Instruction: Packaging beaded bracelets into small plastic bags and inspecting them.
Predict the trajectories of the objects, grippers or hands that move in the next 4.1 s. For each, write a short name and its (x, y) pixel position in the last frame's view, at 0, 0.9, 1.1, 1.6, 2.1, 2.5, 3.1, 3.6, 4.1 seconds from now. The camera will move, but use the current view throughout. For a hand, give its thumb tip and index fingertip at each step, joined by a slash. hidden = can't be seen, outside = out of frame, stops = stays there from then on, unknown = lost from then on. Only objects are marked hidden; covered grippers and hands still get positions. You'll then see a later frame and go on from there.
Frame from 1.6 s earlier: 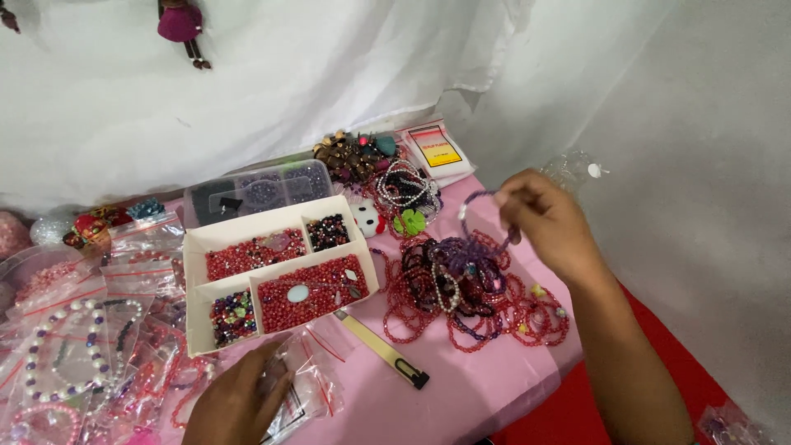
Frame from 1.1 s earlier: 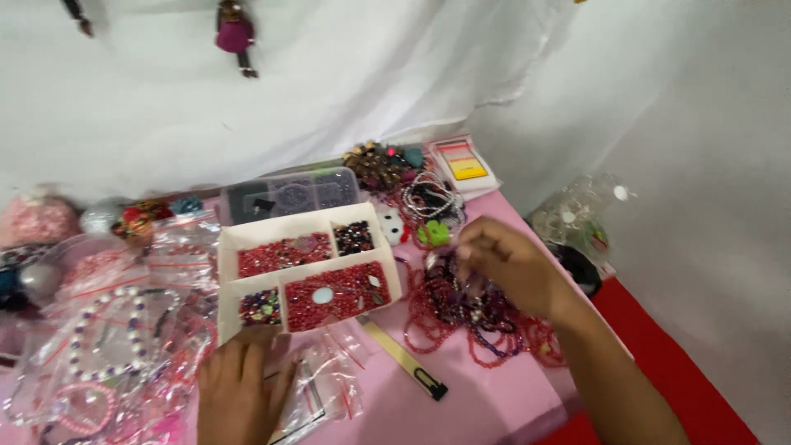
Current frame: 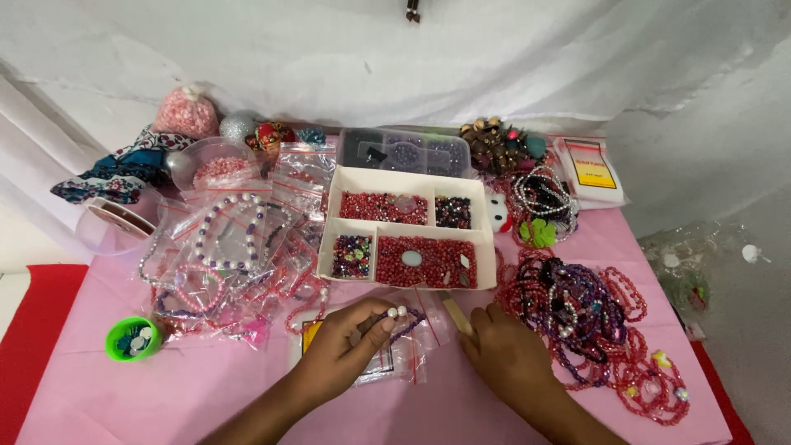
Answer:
purple bracelet with white beads: (395, 323) (404, 364) (408, 361) (412, 350) (414, 349) (416, 351) (409, 359) (398, 351) (396, 353)
cream and black utility knife: (459, 318) (443, 326) (449, 324) (448, 320) (445, 325) (449, 330) (441, 336) (435, 338) (424, 349)
left hand: (391, 321)/(402, 318) (408, 346)/(408, 355) (408, 343)/(411, 342) (405, 339)/(408, 337) (408, 341)/(411, 337) (410, 346)/(410, 335) (407, 345)/(407, 346) (389, 338)/(390, 338) (387, 337)/(388, 337)
right hand: (462, 335)/(477, 329) (417, 341)/(414, 342) (422, 336)/(423, 347) (423, 335)/(418, 336) (418, 337)/(417, 341) (420, 338)/(419, 345) (417, 340)/(419, 350) (428, 338)/(410, 324) (421, 354)/(410, 334)

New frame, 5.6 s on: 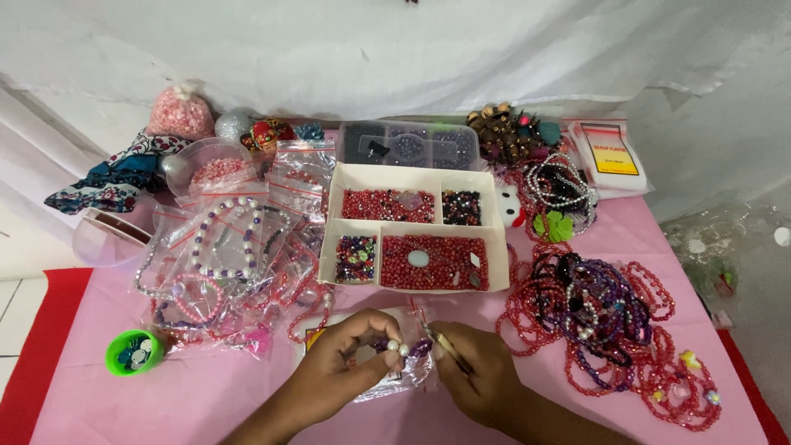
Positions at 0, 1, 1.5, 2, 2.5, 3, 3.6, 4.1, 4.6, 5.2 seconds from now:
purple bracelet with white beads: (405, 351) (409, 344) (369, 303) (388, 339) (471, 292) (459, 316) (455, 329) (448, 347) (433, 342) (427, 319)
cream and black utility knife: (452, 354) (472, 326) (480, 335) (496, 348) (526, 373) (526, 373) (526, 373) (526, 373) hidden hidden
small clear zip bag: (395, 366) (395, 366) (395, 366) (395, 366) (407, 349) (400, 336) (393, 343) (397, 363) (396, 362) (395, 335)
left hand: (399, 353)/(399, 346) (393, 340)/(398, 327) (354, 307)/(364, 300) (386, 347)/(390, 337) (423, 357)/(413, 317) (402, 327)/(407, 300) (407, 333)/(403, 325) (418, 355)/(408, 348) (418, 356)/(397, 356) (399, 321)/(405, 309)
right hand: (435, 347)/(430, 361) (447, 324)/(434, 317) (490, 354)/(493, 337) (431, 366)/(425, 329) (495, 278)/(486, 283) (462, 294)/(442, 301) (447, 311)/(425, 312) (434, 335)/(415, 336) (425, 342)/(435, 341) (443, 310)/(438, 300)

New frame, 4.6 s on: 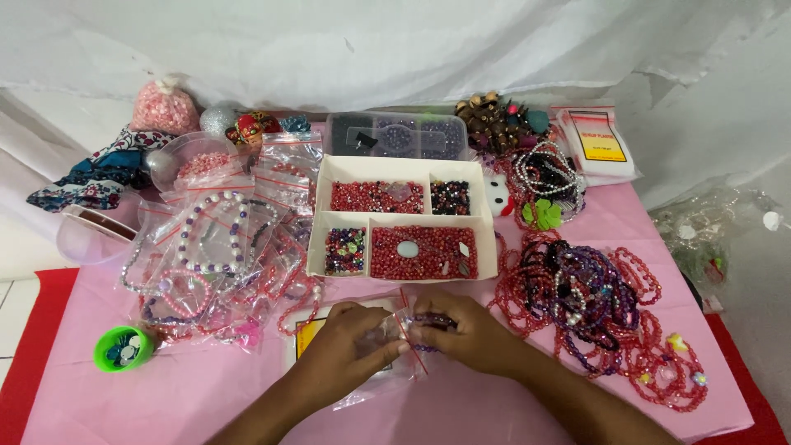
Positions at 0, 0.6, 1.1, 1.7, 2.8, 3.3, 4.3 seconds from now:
purple bracelet with white beads: (420, 331) (413, 310) (410, 331) (406, 326) (408, 359) (416, 384) (381, 346)
small clear zip bag: (381, 351) (377, 324) (378, 354) (389, 360) (407, 349) (414, 376) (385, 337)
left hand: (405, 346)/(385, 346) (384, 311)/(391, 300) (400, 335)/(404, 330) (383, 314)/(399, 322) (390, 319)/(401, 303) (400, 337)/(389, 342) (365, 298)/(373, 293)
right hand: (411, 332)/(421, 330) (429, 300)/(424, 290) (416, 314)/(408, 308) (428, 302)/(419, 292) (416, 323)/(417, 315) (401, 340)/(397, 334) (427, 311)/(432, 316)

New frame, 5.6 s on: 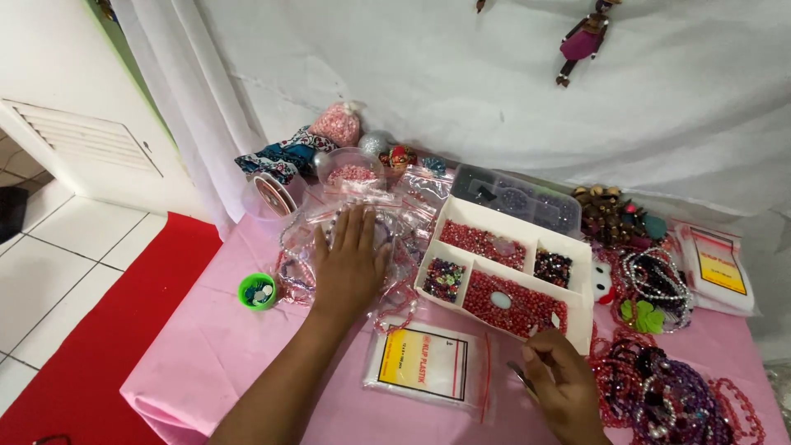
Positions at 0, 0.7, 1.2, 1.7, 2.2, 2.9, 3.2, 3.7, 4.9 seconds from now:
purple bracelet with white beads: (356, 231) (379, 249) stops
small clear zip bag: (356, 229) (379, 246) stops
pack of zip bags with yellow label: (426, 365) (434, 369) (441, 371) (446, 375) (449, 375) (465, 368) (469, 367) (464, 365) (470, 377)
small clear zip bag: hidden hidden hidden hidden hidden hidden (507, 382) (506, 375) (489, 372)
left hand: (389, 245)/(371, 208) (484, 386)/(500, 360) (482, 417)/(503, 348) outside/(506, 349) (471, 424)/(497, 341) (465, 404)/(499, 330) (467, 405)/(500, 328) (471, 401)/(497, 324) (492, 366)/(494, 365)
right hand: (529, 350)/(525, 359) (505, 367)/(496, 365) (499, 372)/(496, 362) (495, 367)/(496, 369) (494, 368)/(496, 359) (490, 371)/(512, 354) (508, 362)/(516, 364) (516, 355)/(514, 358) (510, 373)/(505, 362)

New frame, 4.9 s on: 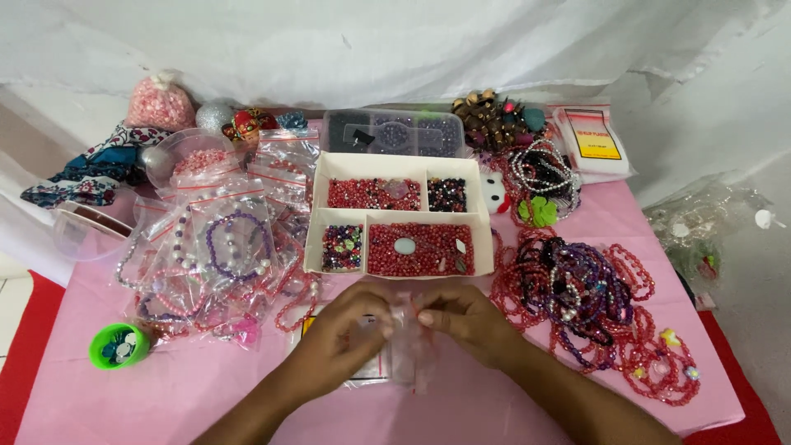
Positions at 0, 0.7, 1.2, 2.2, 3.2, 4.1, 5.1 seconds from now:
small clear zip bag: (395, 331) (386, 285) (392, 301) (399, 289) (387, 305) (397, 318) (388, 330)
left hand: (389, 329)/(391, 327) (388, 331)/(385, 318) (385, 330)/(375, 336) (393, 335)/(394, 312) (352, 288)/(359, 283) (402, 342)/(402, 304) (373, 341)/(386, 313)
right hand: (422, 320)/(415, 310) (420, 319)/(437, 323) (421, 317)/(432, 322) (402, 330)/(408, 296) (397, 349)/(410, 284) (414, 323)/(396, 313) (538, 309)/(555, 257)

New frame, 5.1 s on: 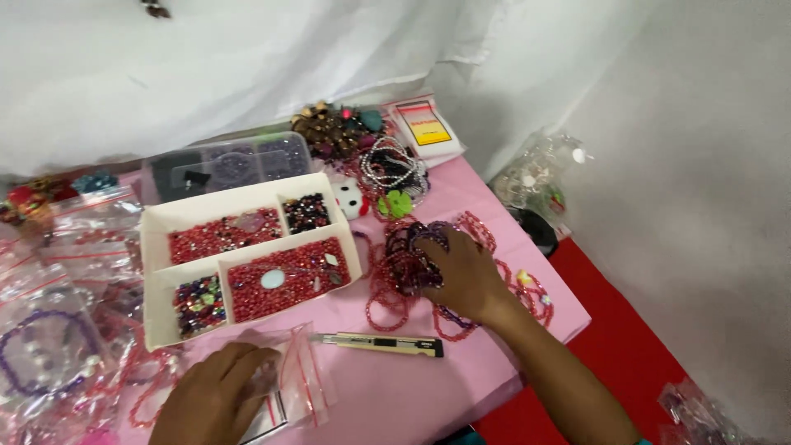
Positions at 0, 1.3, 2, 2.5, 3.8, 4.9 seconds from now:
small clear zip bag: (282, 368) (283, 369) (280, 373) (275, 388) stops
pink and red beaded bracelet: hidden (484, 225) (399, 256) (280, 356) (278, 342) (284, 339)
left hand: (268, 386)/(274, 352) (257, 384)/(265, 346) (301, 426)/(284, 341) (256, 375)/(269, 372) (248, 363)/(269, 343) (256, 367)/(269, 344)
right hand: (416, 293)/(417, 241) (480, 222)/(494, 234) (429, 233)/(415, 239) (305, 340)/(300, 336) (315, 322)/(292, 329) (314, 327)/(295, 324)

